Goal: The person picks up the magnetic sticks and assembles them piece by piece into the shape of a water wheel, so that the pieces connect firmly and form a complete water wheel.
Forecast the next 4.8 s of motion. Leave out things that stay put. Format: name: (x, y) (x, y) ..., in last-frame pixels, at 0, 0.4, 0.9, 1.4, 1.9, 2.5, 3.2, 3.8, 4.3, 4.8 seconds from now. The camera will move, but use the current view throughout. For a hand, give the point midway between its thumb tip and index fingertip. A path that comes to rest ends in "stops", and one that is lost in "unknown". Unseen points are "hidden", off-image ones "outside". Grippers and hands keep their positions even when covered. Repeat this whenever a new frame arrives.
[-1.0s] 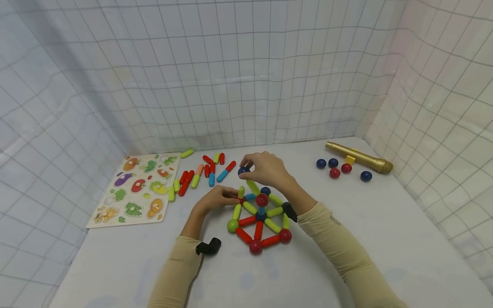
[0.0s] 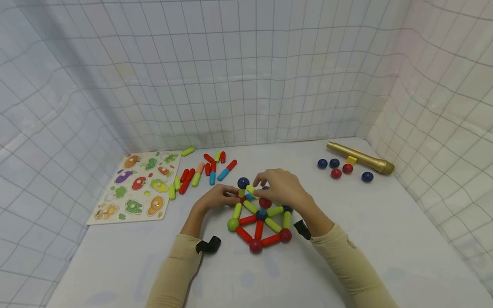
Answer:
long light blue magnetic stick: (213, 178) (213, 178) (213, 178) (213, 173) (216, 179) (220, 189) (250, 200) stops
left hand: (233, 196) (233, 196) (233, 195) (207, 174) (201, 179) (215, 190) (245, 201) (228, 197) (166, 186) (173, 190)
right hand: (245, 191) (254, 203) stops

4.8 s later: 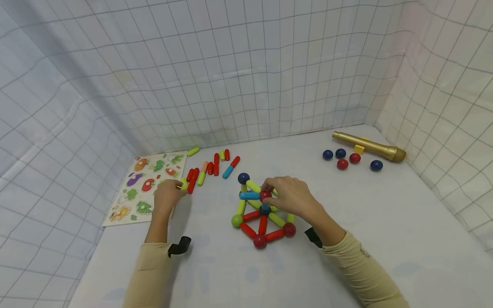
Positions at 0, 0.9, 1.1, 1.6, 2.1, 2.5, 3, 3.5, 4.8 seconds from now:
short lime magnetic stick: (181, 187) (235, 211) (235, 214) (235, 209) stops
dark blue magnetic ball: (376, 165) (376, 165) (376, 165) (376, 165) (333, 170) (298, 174) (251, 180) (235, 190) (234, 199)
left hand: (178, 190) (230, 212) (230, 216) (230, 216) (228, 215) stops
right hand: (255, 197) (255, 198) (255, 199) (264, 190) (362, 166) (343, 161) (245, 182) (226, 194) (256, 197)

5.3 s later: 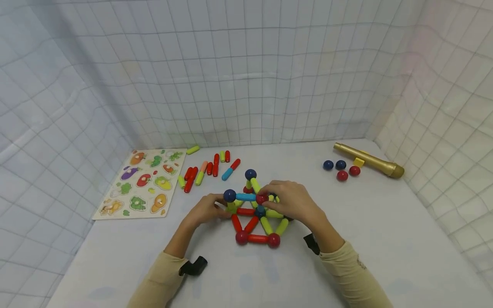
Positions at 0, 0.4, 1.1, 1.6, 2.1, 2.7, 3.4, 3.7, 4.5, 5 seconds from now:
dark blue magnetic ball: (250, 175) (265, 172) stops
long light blue magnetic stick: (246, 197) (248, 188) stops
short lime magnetic stick: (231, 205) (237, 190) stops
dark blue magnetic ball: (230, 196) (237, 181) stops
long red magnetic stick: (189, 185) (189, 185) hidden hidden (205, 188) (248, 197) stops
short lime magnetic stick: (182, 181) (182, 181) (182, 181) (182, 181) (182, 181) (182, 181) (182, 178) (191, 185) (212, 202) (228, 211)
left hand: (224, 208) (226, 193) (183, 182) (183, 185) (198, 192) (238, 199) (177, 180) (173, 180) (205, 205) (223, 211)

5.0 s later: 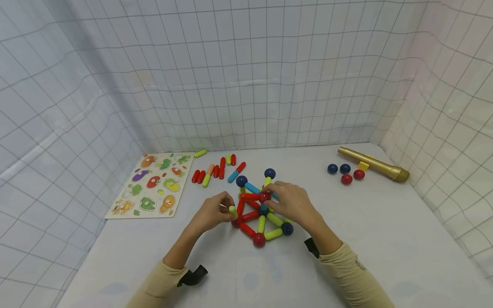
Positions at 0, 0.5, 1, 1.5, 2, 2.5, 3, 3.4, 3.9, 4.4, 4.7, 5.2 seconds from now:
dark blue magnetic ball: (270, 174) (270, 174) (270, 174) (270, 174) (270, 174) (270, 174) (270, 174) (270, 174) (270, 174) (270, 174) (273, 176) (282, 180)
dark blue magnetic ball: (241, 181) (241, 181) (241, 181) (241, 181) (241, 181) (241, 181) (241, 181) (241, 181) (241, 181) (241, 181) (244, 177) (253, 173)
short lime magnetic stick: (233, 211) (234, 213) (233, 213) (233, 213) (233, 213) (234, 213) (233, 213) (233, 214) (234, 215) (233, 214) (230, 206) (234, 197)
red magnetic ball: (347, 179) (347, 179) (344, 179) (342, 178) (309, 167) (234, 193) (234, 198) (233, 204) (233, 206) (232, 204) (228, 196) (232, 187)
left hand: (227, 212) (229, 216) (230, 219) (229, 219) (228, 220) (230, 219) (230, 218) (231, 218) (232, 217) (229, 217) (225, 209) (206, 182)
right hand: (256, 199) (258, 198) (320, 172) (335, 178) (298, 168) (228, 193) (226, 199) (224, 204) (224, 207) (254, 195) (253, 199) (252, 200)

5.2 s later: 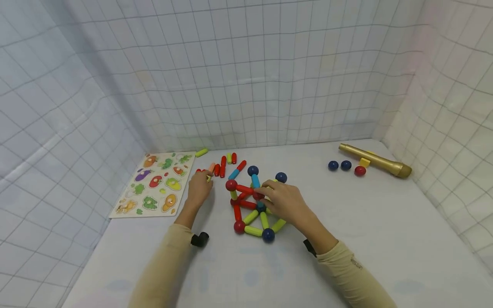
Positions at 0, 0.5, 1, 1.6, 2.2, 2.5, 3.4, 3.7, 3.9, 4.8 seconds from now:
long lime magnetic stick: (209, 178) (207, 183) (206, 187) (246, 199) (246, 202) (246, 202) (246, 202) (246, 202) (246, 202) (245, 198)
short light blue magnetic stick: (234, 174) (234, 174) (234, 174) (234, 174) (234, 174) (234, 174) (222, 182) (221, 204) (236, 214) (237, 215)
left hand: (207, 181) (201, 178) (201, 190) (242, 202) (210, 197) (224, 178) (217, 184) (217, 206) (230, 216) (233, 220)

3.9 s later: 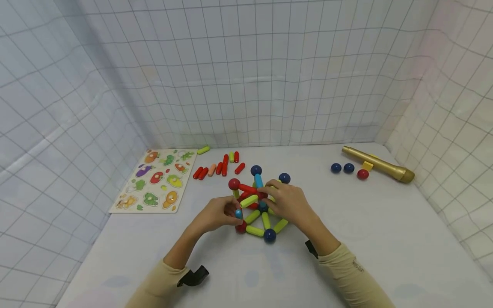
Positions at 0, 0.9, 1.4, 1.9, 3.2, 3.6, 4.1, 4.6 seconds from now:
dark blue magnetic ball: (284, 178) (288, 179) (294, 185) stops
dark blue magnetic ball: (256, 170) (262, 169) (272, 169) stops
long red magnetic stick: (247, 188) (250, 185) (254, 180) stops
short lime magnetic stick: (236, 193) (238, 189) (247, 181) stops
red magnetic ball: (234, 184) (238, 179) (246, 171) stops
long lime magnetic stick: (249, 201) (248, 197) (247, 191) stops
short light blue magnetic stick: (239, 214) (239, 214) (235, 200) stops
red magnetic ball: (362, 175) (362, 175) (362, 175) hidden (236, 185) (231, 191) stops
left hand: (232, 215) (235, 219) (232, 206) stops

